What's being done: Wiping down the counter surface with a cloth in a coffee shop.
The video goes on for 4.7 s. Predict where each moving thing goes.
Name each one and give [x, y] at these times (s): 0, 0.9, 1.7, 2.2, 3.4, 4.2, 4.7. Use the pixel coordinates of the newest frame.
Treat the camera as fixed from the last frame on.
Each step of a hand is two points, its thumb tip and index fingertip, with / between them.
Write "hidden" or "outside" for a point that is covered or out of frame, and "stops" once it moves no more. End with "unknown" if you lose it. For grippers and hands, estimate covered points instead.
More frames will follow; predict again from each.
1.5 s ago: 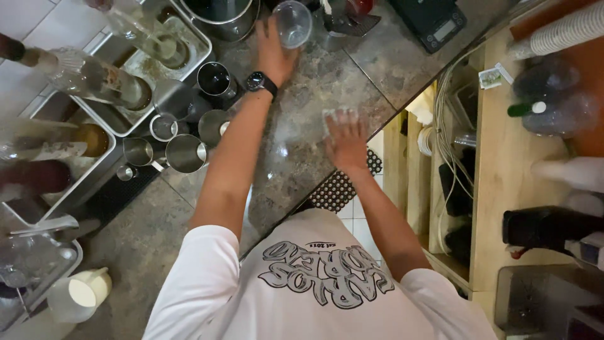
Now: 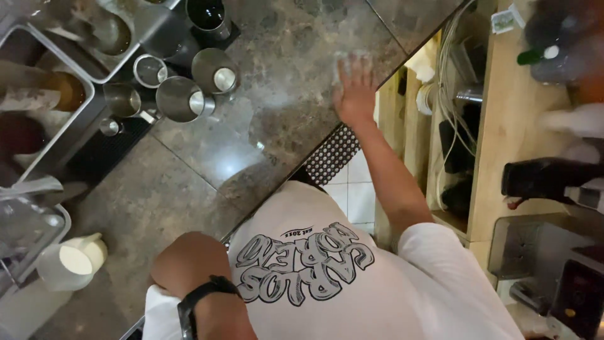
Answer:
small pale wiping cloth: [353, 68] [273, 116] [277, 138] [251, 157] [226, 143] [301, 85] [348, 100]
left hand: outside [231, 158]/[219, 139] [228, 152]/[216, 133] [222, 153]/[215, 134] [222, 157]/[212, 135] [226, 155]/[215, 137] [227, 152]/[219, 136]
right hand: [335, 85]/[339, 58] [261, 129]/[254, 110] [272, 153]/[262, 136] [245, 177]/[237, 156] [220, 163]/[213, 144] [287, 99]/[294, 74] [333, 106]/[336, 87]

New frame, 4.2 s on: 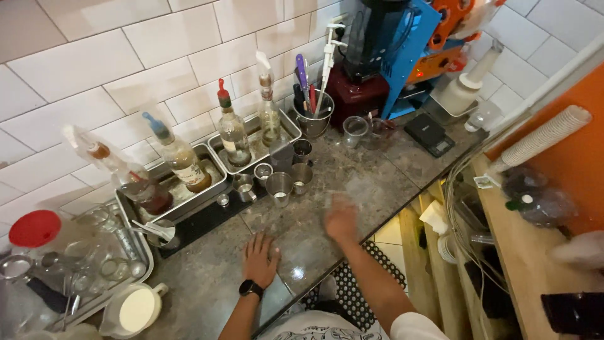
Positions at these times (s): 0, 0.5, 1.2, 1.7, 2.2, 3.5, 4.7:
small pale wiping cloth: [340, 202] [376, 212] [374, 195] [307, 250] [339, 192] [360, 202] [386, 174]
left hand: [278, 251]/[271, 237] [280, 248]/[275, 236] [277, 262]/[270, 246] [276, 256]/[270, 243] [270, 249]/[262, 242] [272, 240]/[259, 239] [269, 240]/[257, 235]
right hand: [329, 211]/[335, 195] [365, 217]/[367, 202] [361, 200]/[367, 198] [303, 264]/[294, 253] [323, 198]/[330, 187] [362, 212]/[351, 202] [370, 177]/[379, 164]

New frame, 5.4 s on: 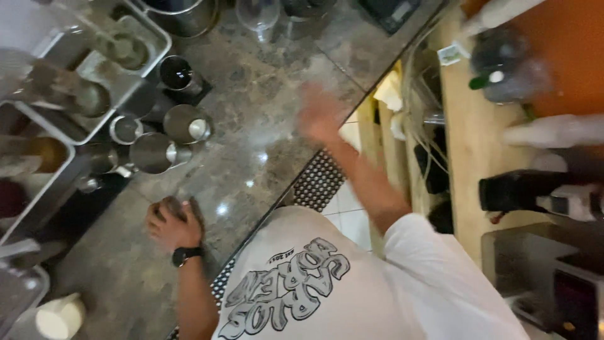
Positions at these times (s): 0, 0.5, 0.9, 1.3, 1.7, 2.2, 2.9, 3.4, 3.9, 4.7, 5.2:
small pale wiping cloth: [316, 97] [312, 122] [236, 195] [226, 198] [196, 220] [243, 220] [169, 229] [232, 218] [174, 190] [198, 207] [232, 207]
left hand: [187, 202]/[163, 203] [190, 206]/[168, 202] [179, 209]/[167, 203] [255, 206]/[234, 187] [231, 228]/[204, 206] [265, 242]/[258, 215] [204, 236]/[185, 221] [261, 233]/[246, 210] [211, 194]/[191, 177] [229, 209]/[209, 192] [209, 210]/[191, 191]
right hand: [305, 111]/[306, 88] [283, 134]/[301, 119] [228, 227]/[217, 203] [288, 177]/[292, 159] [298, 177]/[314, 169] [307, 172]/[319, 167] [288, 181]/[306, 172] [280, 185]/[302, 175] [288, 183]/[308, 174] [293, 181]/[314, 172] [225, 226]/[217, 203]

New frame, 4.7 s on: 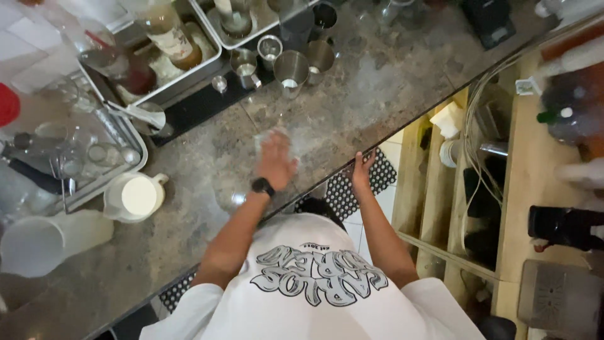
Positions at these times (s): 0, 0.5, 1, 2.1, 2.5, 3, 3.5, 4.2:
small pale wiping cloth: [273, 144] [306, 149] [325, 136] [384, 102] [338, 134] [353, 113] [380, 96] [356, 107]
left hand: [298, 153]/[286, 133] [283, 148]/[271, 128] [273, 153]/[258, 130] [281, 139]/[265, 119] [277, 137]/[262, 114] stops
right hand: [358, 145]/[373, 146] [293, 165]/[296, 141] [299, 146]/[318, 126] [363, 106]/[383, 88] [328, 152]/[327, 130] [339, 131]/[344, 105] [363, 103]/[378, 80] [339, 114]/[345, 90]

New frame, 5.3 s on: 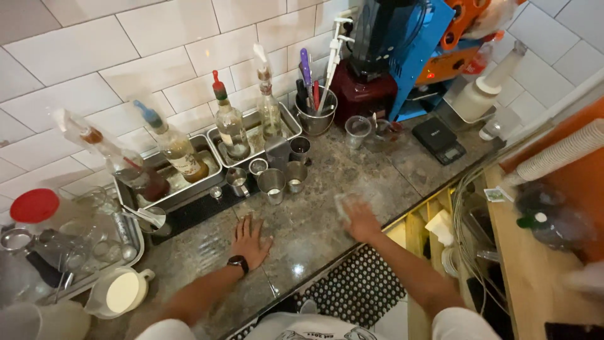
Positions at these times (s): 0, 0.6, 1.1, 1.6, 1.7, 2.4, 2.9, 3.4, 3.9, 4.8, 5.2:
small pale wiping cloth: [350, 207] [350, 224] [345, 223] [323, 223] [311, 241] [314, 234] [339, 217] [368, 202] [334, 224] [376, 199] [322, 236]
right hand: [342, 220]/[342, 200] [337, 235]/[339, 214] [333, 241]/[337, 218] [312, 237]/[316, 216] [301, 258]/[298, 237] [304, 252]/[304, 230] [321, 229]/[334, 211] [349, 207]/[360, 190] [325, 237]/[327, 212] [364, 207]/[369, 189] [312, 252]/[313, 229]

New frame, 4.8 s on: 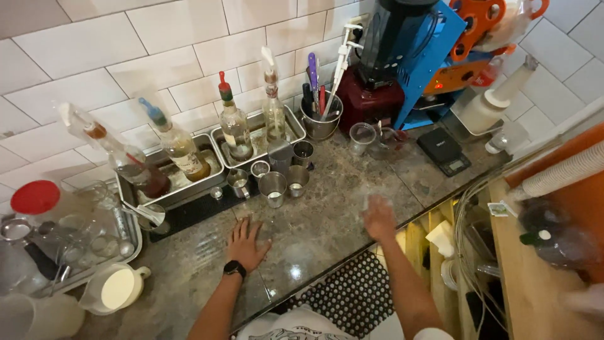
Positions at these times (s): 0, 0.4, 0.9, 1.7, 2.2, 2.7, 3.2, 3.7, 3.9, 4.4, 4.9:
small pale wiping cloth: [377, 206] [320, 242] [345, 214] [320, 230] [360, 210] [287, 263] [333, 221] [321, 230] [307, 232] [331, 230] [307, 261]
right hand: [363, 214]/[369, 195] [308, 258]/[310, 234] [334, 225]/[339, 198] [299, 241]/[310, 219] [347, 221]/[354, 203] [278, 280]/[276, 253] [313, 224]/[331, 208] [304, 237]/[321, 216] [287, 244]/[302, 224] [322, 237]/[332, 218] [292, 275]/[297, 251]

